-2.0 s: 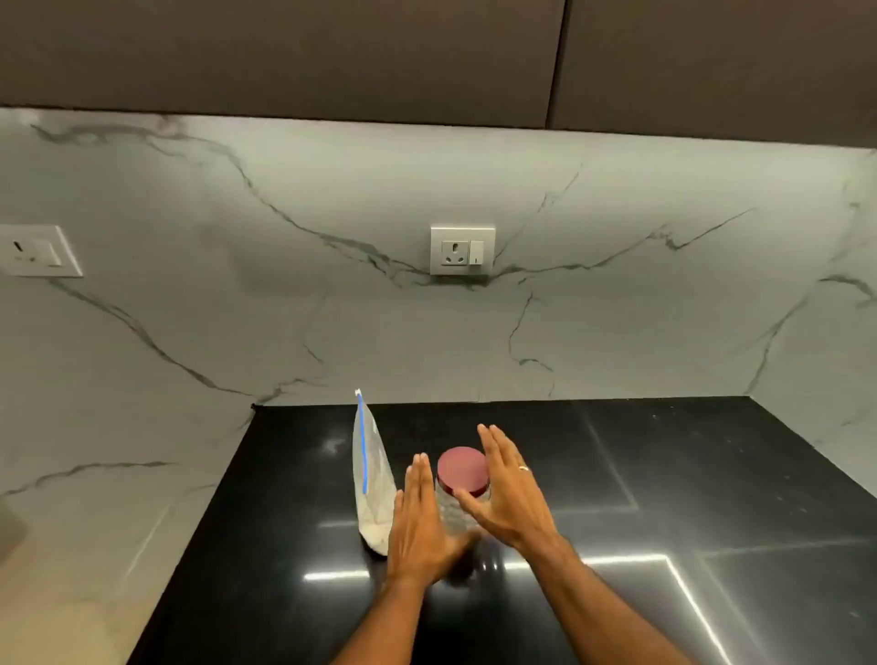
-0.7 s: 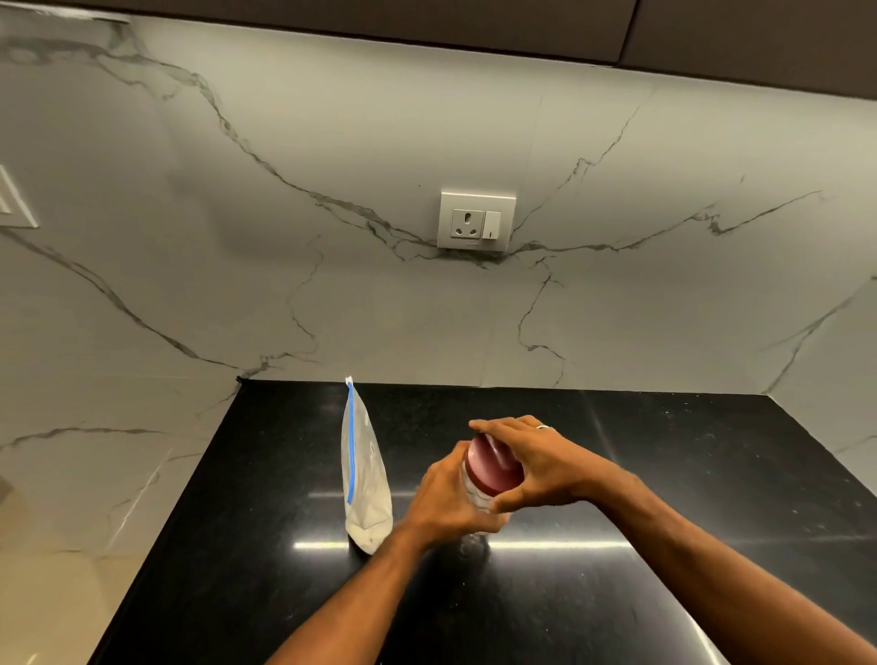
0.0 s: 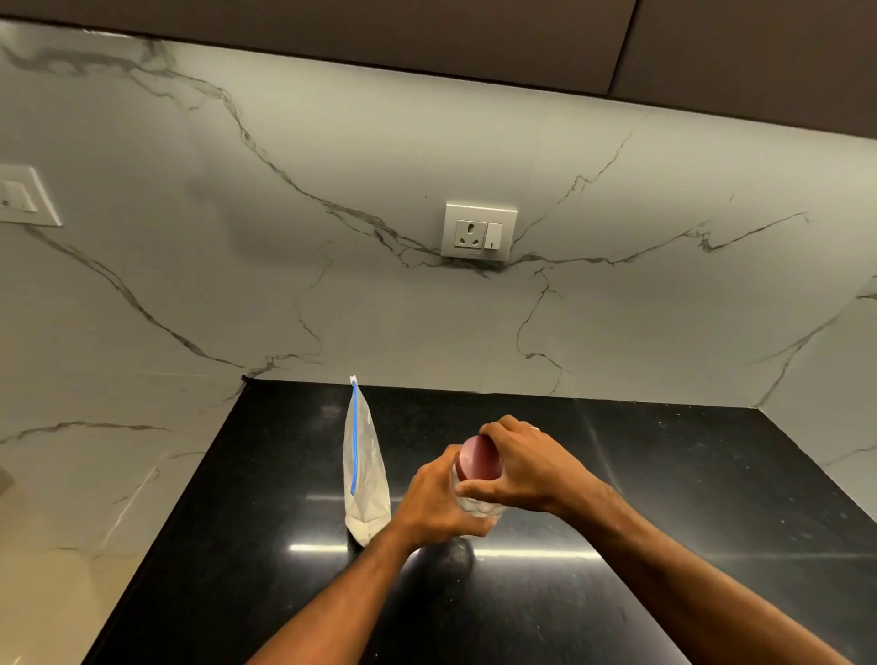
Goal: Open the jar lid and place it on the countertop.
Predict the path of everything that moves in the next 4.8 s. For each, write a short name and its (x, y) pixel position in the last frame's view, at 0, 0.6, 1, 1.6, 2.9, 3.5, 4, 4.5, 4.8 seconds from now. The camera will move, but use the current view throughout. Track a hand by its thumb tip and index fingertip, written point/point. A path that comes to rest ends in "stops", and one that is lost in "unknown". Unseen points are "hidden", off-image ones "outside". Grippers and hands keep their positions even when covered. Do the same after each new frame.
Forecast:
clear textured jar: (476, 500) (478, 498) (476, 486) (472, 481) (469, 497) (469, 467) (460, 496) stops
red jar lid: (482, 459) (486, 463) (479, 445) (474, 438) (469, 456) (538, 413) (524, 506) (511, 510) (512, 514)
left hand: (502, 518)/(478, 449) (504, 517)/(481, 449) (499, 504)/(477, 437) (493, 495)/(473, 430) (486, 508)/(467, 442) (488, 499)/(463, 436) (482, 529)/(454, 473) (483, 530)/(453, 469) (486, 542)/(434, 458)
right hand: (461, 488)/(475, 427) (471, 496)/(471, 430) (458, 471)/(481, 420) (450, 460)/(478, 416) (465, 492)/(450, 421) (522, 424)/(551, 387) (503, 531)/(538, 492) (494, 542)/(521, 528) (495, 538)/(523, 522)

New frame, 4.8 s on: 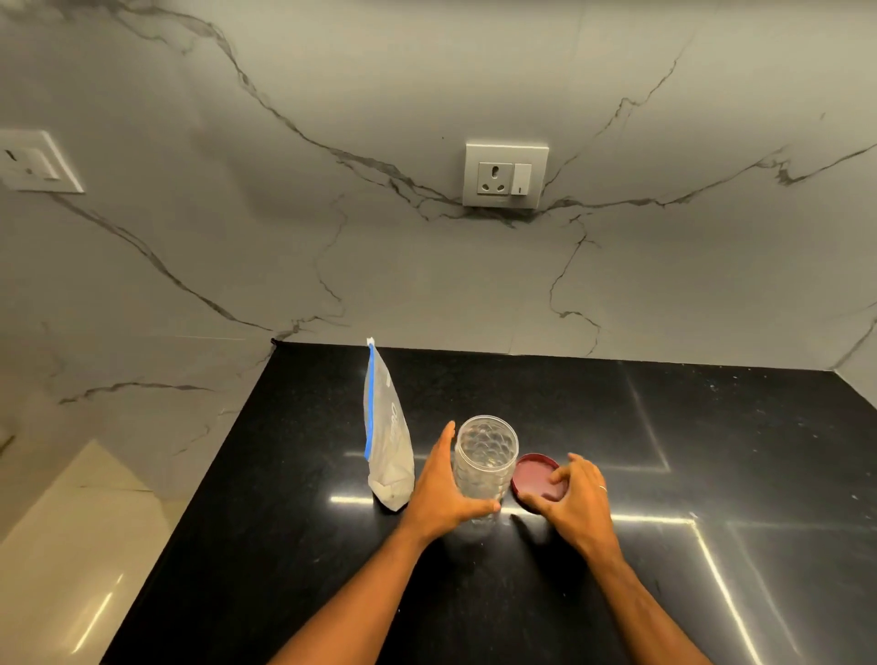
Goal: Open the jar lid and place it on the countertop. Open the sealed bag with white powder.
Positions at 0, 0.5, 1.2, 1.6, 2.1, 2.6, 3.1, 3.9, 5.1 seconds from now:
blue-zip bag of white powder: (388, 431) (388, 431) (387, 412) (379, 341) (407, 347) (402, 313) (413, 303) (588, 332) (592, 372)
left hand: (509, 509)/(456, 421) (408, 342)/(411, 326) (368, 341)/(377, 339) (355, 249)/(370, 257) (387, 230)/(397, 239) (374, 198)/(378, 209) (357, 198)/(363, 203) (676, 236)/(666, 234) (524, 314)/(523, 315)
right hand: (521, 503)/(551, 488) (440, 336)/(453, 322) (380, 350)/(384, 350) (361, 257)/(371, 257) (391, 223)/(401, 230) (451, 270)/(460, 273) (523, 253)/(519, 258) (694, 382)/(674, 340) (673, 373)/(663, 351)

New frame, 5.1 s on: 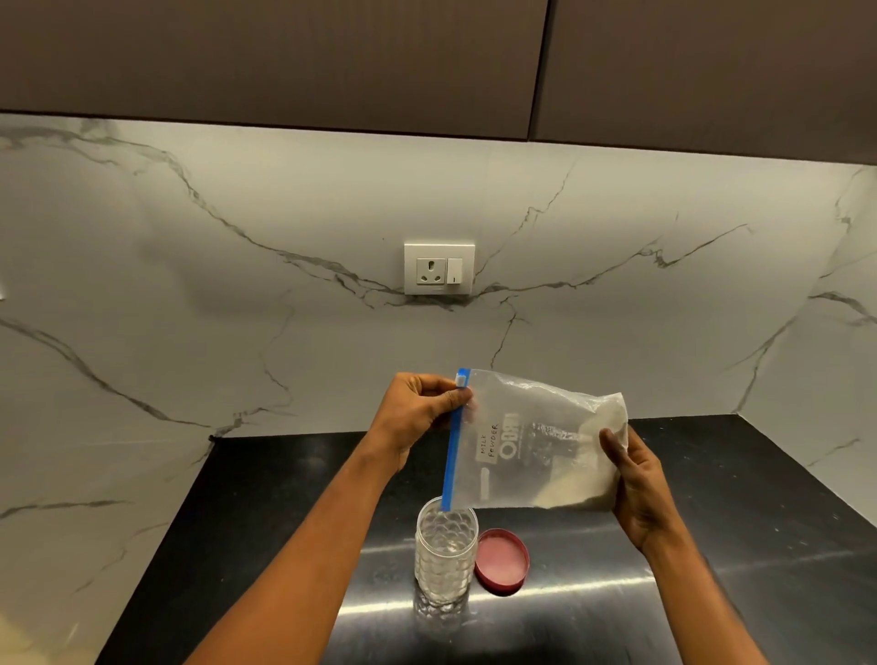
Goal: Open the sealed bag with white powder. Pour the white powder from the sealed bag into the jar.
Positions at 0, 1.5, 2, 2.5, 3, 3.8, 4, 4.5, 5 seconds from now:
blue-zip bag of white powder: (534, 443) (510, 447) (503, 445) (501, 445) (498, 450) (492, 453) (487, 454) (487, 454) (512, 450)
left hand: (468, 394)/(467, 394) (423, 430)/(429, 426) (417, 433)/(425, 430) (415, 436)/(423, 432) (409, 445)/(417, 441) (404, 455)/(412, 449) (400, 455)/(408, 449) (402, 463)/(407, 460) (426, 431)/(425, 424)
right hand: (603, 436)/(592, 416) (567, 418)/(567, 401) (562, 416)/(559, 399) (559, 412)/(555, 400) (551, 416)/(547, 404) (540, 417)/(538, 413) (535, 419)/(532, 415) (534, 416)/(533, 416) (572, 420)/(568, 413)

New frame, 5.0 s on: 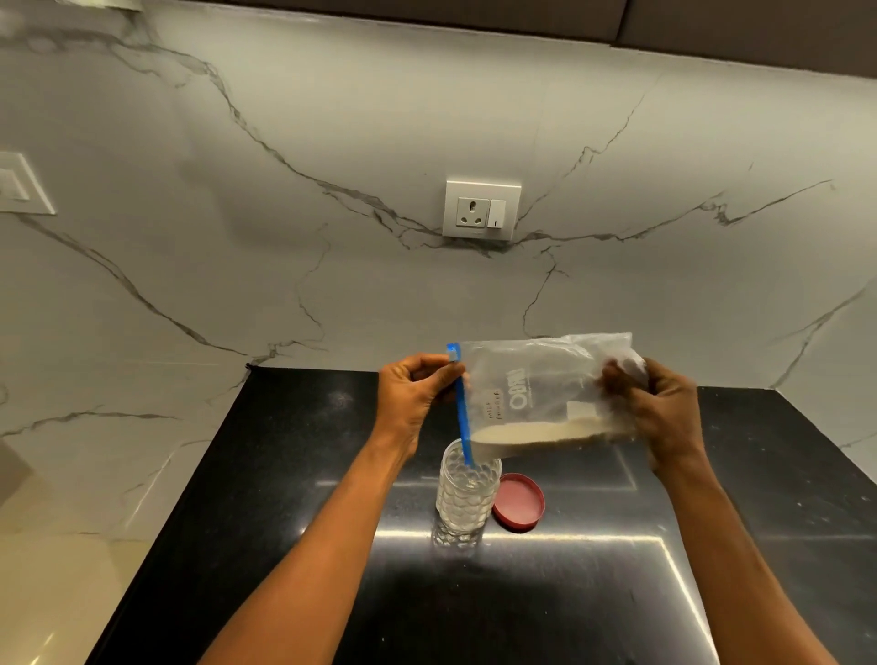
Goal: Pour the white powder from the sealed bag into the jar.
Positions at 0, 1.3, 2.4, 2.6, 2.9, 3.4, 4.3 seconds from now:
blue-zip bag of white powder: (544, 395) (573, 415) (582, 409) (576, 403) stops
left hand: (460, 369)/(459, 363) (537, 368)/(539, 368) (572, 389)/(581, 396) (570, 390)/(578, 397) (567, 370)/(575, 383) (561, 379)/(572, 387) (579, 336)/(580, 323)
right hand: (609, 371)/(605, 365) (609, 321)/(602, 320) (626, 309)/(607, 303) (622, 308)/(607, 304) (620, 311)/(607, 307) (620, 311)/(608, 308) (620, 323)/(610, 325)

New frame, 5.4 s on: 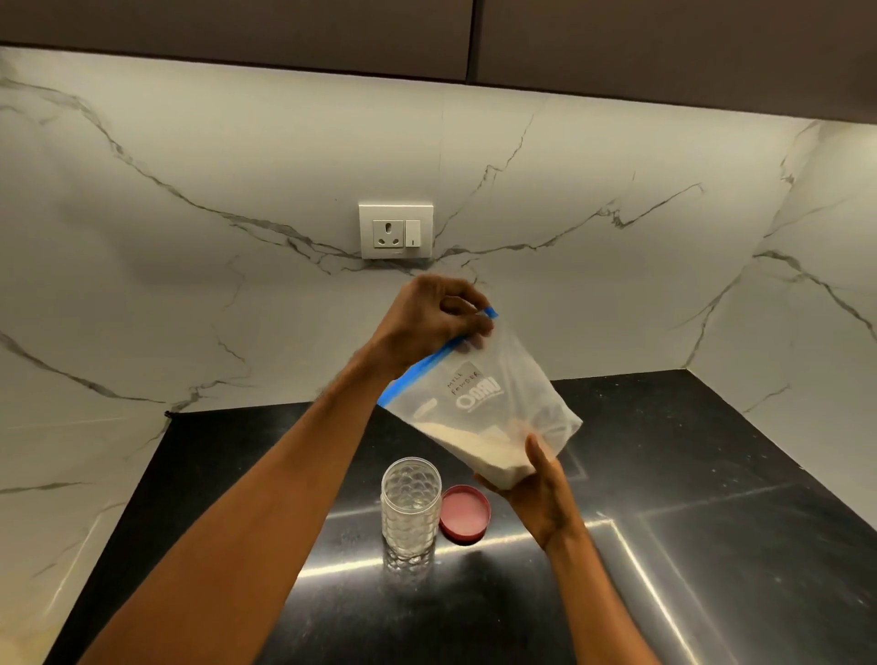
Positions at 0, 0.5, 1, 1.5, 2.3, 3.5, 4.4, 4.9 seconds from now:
blue-zip bag of white powder: (481, 404) (488, 406) (474, 415) (465, 413) (464, 409) (462, 408) (456, 406) (454, 405)
left hand: (486, 321)/(486, 315) (414, 361)/(412, 353) (384, 393)/(390, 384) (368, 398)/(373, 387) (364, 400)/(369, 389) (361, 401)/(364, 390) (356, 406)/(358, 395) (351, 410)/(354, 399)
right hand: (519, 438)/(514, 419) (544, 409)/(532, 406) (536, 399)/(531, 402) (526, 394)/(522, 402) (530, 392)/(520, 394) (521, 388)/(519, 393) (524, 412)/(522, 387) (522, 408)/(517, 388)

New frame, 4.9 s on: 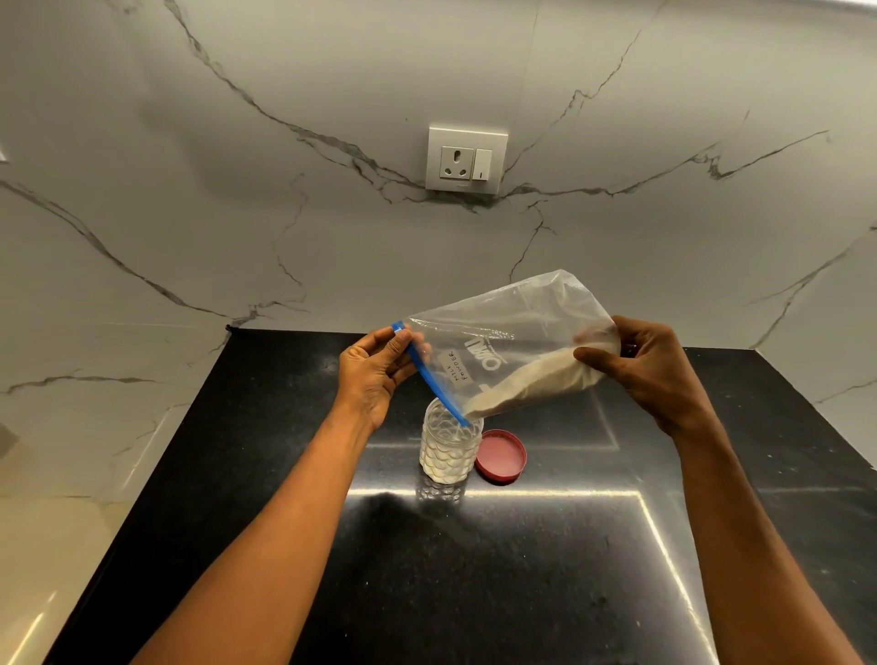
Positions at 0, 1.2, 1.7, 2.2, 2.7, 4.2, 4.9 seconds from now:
right hand: (582, 353)/(578, 333) (589, 350)/(583, 335) (589, 348)/(582, 338) (589, 342)/(582, 332) (582, 338)/(581, 328) (577, 329)/(576, 320) (575, 332)/(573, 325)

